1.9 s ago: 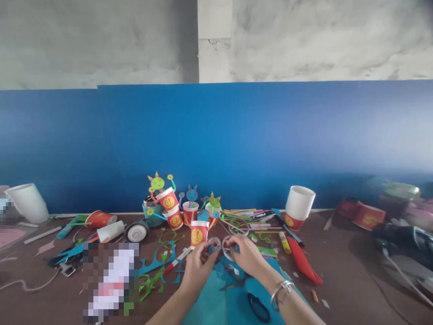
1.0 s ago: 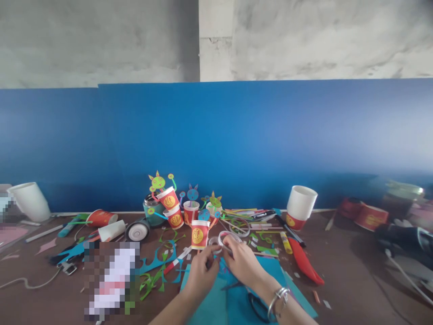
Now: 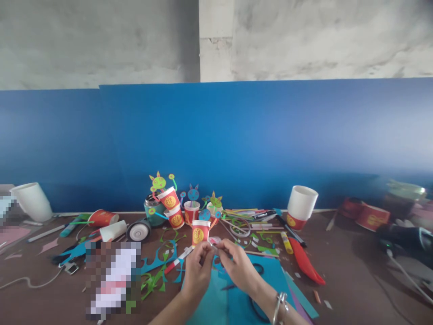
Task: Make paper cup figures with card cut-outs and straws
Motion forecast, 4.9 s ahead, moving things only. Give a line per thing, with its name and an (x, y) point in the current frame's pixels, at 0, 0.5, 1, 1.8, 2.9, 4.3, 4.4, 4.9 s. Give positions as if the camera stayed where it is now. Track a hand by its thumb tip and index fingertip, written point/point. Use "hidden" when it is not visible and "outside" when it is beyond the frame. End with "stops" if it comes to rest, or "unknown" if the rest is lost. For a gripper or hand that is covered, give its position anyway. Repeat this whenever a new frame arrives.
thin white tape ring: (221, 246) (223, 249) (248, 249) stops
small round blue card cut-out: hidden hidden hidden (209, 263) hidden (218, 251) stops
left hand: (213, 248)/(213, 256) (214, 251)/(213, 259) (208, 240)/(212, 251) (206, 238)/(220, 239) (208, 240)/(219, 239) (218, 253)/(220, 260) stops
right hand: (217, 250)/(214, 256) (218, 248)/(216, 255) (230, 246)/(226, 247) (214, 260)/(213, 269) (216, 265)/(215, 264) (221, 249)/(217, 254) stops

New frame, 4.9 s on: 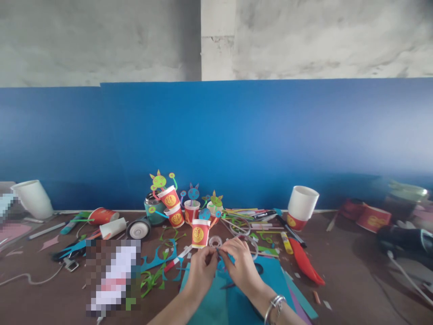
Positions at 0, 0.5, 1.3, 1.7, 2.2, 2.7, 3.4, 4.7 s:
left hand: (218, 252)/(219, 261) (219, 253)/(220, 262) (218, 253)/(220, 260) (217, 252)/(218, 261) (219, 253)/(220, 261) (218, 252)/(219, 261) (218, 254)/(220, 263) (217, 247)/(216, 247)
right hand: (221, 249)/(216, 255) (221, 249)/(217, 256) (223, 247)/(219, 254) (221, 250)/(215, 256) (220, 250)/(217, 253) (219, 250)/(216, 256) (220, 250)/(218, 261) (224, 248)/(225, 253)

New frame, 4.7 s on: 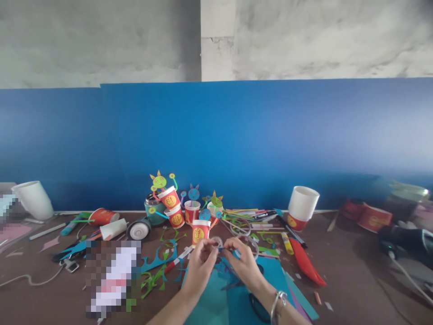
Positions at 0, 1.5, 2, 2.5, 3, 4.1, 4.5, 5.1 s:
red paper cup figure with round blue face and straw arms: (201, 233) (207, 239) (218, 248) (220, 251) (222, 252) (218, 250) (200, 233) (204, 241)
small round blue card cut-out: (224, 251) (222, 246) (220, 219) (220, 220) (221, 221) (212, 216) (178, 212) (177, 224)
left hand: (218, 248)/(216, 247) (207, 243)/(191, 227) (213, 258)/(211, 231) (216, 262)/(216, 233) (217, 264)/(217, 234) (216, 259)/(213, 233) (201, 235)/(187, 223) (213, 241)/(207, 230)
right hand: (224, 248)/(225, 253) (225, 244)/(223, 239) (223, 216)/(224, 220) (222, 216)/(223, 222) (220, 220)/(222, 218) (224, 222)/(219, 210) (212, 248)/(215, 259) (203, 259)/(204, 266)

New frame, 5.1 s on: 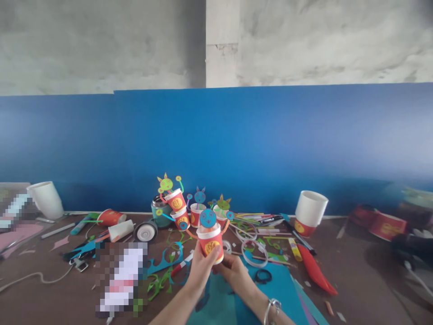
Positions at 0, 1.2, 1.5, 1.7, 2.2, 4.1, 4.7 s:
red paper cup figure with round blue face and straw arms: (211, 244) (211, 243) (213, 244) (212, 244) (222, 240) (220, 276) (224, 270)
small round blue card cut-out: (183, 227) (179, 236) (180, 239) (179, 238) (193, 232) (210, 242) (216, 239)
left hand: (220, 244)/(214, 234) (220, 245)/(215, 240) (224, 249)/(218, 241) (222, 247)/(217, 238) (213, 241)/(212, 230) (209, 244)/(216, 248) (216, 242)/(212, 237)
right hand: (210, 262)/(211, 270) (211, 260)/(212, 269) (213, 260)/(214, 270) (213, 262)/(213, 266) (220, 252)/(219, 240) (229, 244)/(234, 260) (229, 240)/(233, 251)

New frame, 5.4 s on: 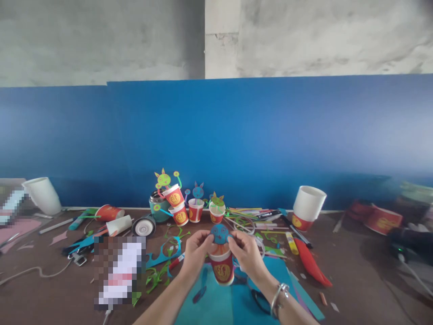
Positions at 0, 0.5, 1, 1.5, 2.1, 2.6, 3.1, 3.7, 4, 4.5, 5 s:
red paper cup figure with round blue face and straw arms: (222, 265) (224, 263) (211, 258) (216, 262) (222, 246) (221, 236) stops
thin white tape ring: (254, 247) (254, 247) (254, 247) (254, 247) (254, 247) (254, 247) (248, 245) (240, 235) (239, 235) (238, 235) (236, 236)
small round blue card cut-out: hidden hidden (196, 231) (192, 231) (187, 231) (183, 243) stops
left hand: (215, 235)/(214, 237) (216, 236)/(215, 238) (202, 228)/(200, 227) (196, 227)/(192, 222) (200, 264)/(203, 269) (196, 276)/(203, 273) (211, 257)/(217, 263) (230, 246)/(232, 232) (229, 246)/(233, 239) (230, 247)/(231, 232) (228, 240)/(229, 246)
right hand: (226, 237)/(230, 246) (228, 237)/(228, 244) (236, 235)/(233, 241) (224, 263)/(229, 265) (214, 255)/(222, 242) (227, 245)/(230, 246) (257, 257)/(249, 254) (238, 244)/(238, 247) (238, 242)/(239, 247) (240, 242)/(238, 244) (239, 242)/(234, 245)

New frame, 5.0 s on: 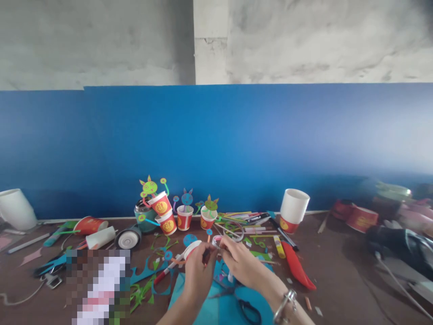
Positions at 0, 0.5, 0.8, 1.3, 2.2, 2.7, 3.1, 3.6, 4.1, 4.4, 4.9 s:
thin white tape ring: (222, 245) (220, 250) (226, 250) (230, 257) hidden hidden hidden hidden hidden hidden hidden
narrow blue card cut-out: hidden hidden (202, 249) (206, 250) (213, 252) (214, 250) (214, 249) (208, 250) (208, 244) stops
left hand: (215, 249)/(216, 254) (208, 249)/(210, 253) (213, 243)/(212, 245) (214, 248)/(216, 249) (216, 252)/(218, 255) (214, 246)/(214, 260) (218, 254)/(221, 243) (212, 251)/(211, 240) (214, 242)/(213, 250) (214, 243)/(213, 248) (212, 244)/(212, 254)
right hand: (225, 251)/(220, 254) (222, 243)/(224, 251) (235, 254)/(231, 257) (222, 244)/(223, 251) (222, 247)/(222, 253) (224, 249)/(220, 247) (218, 246)/(218, 253) (218, 243)/(216, 248) (220, 239)/(216, 237) (222, 241)/(217, 241) (220, 244)/(216, 251)

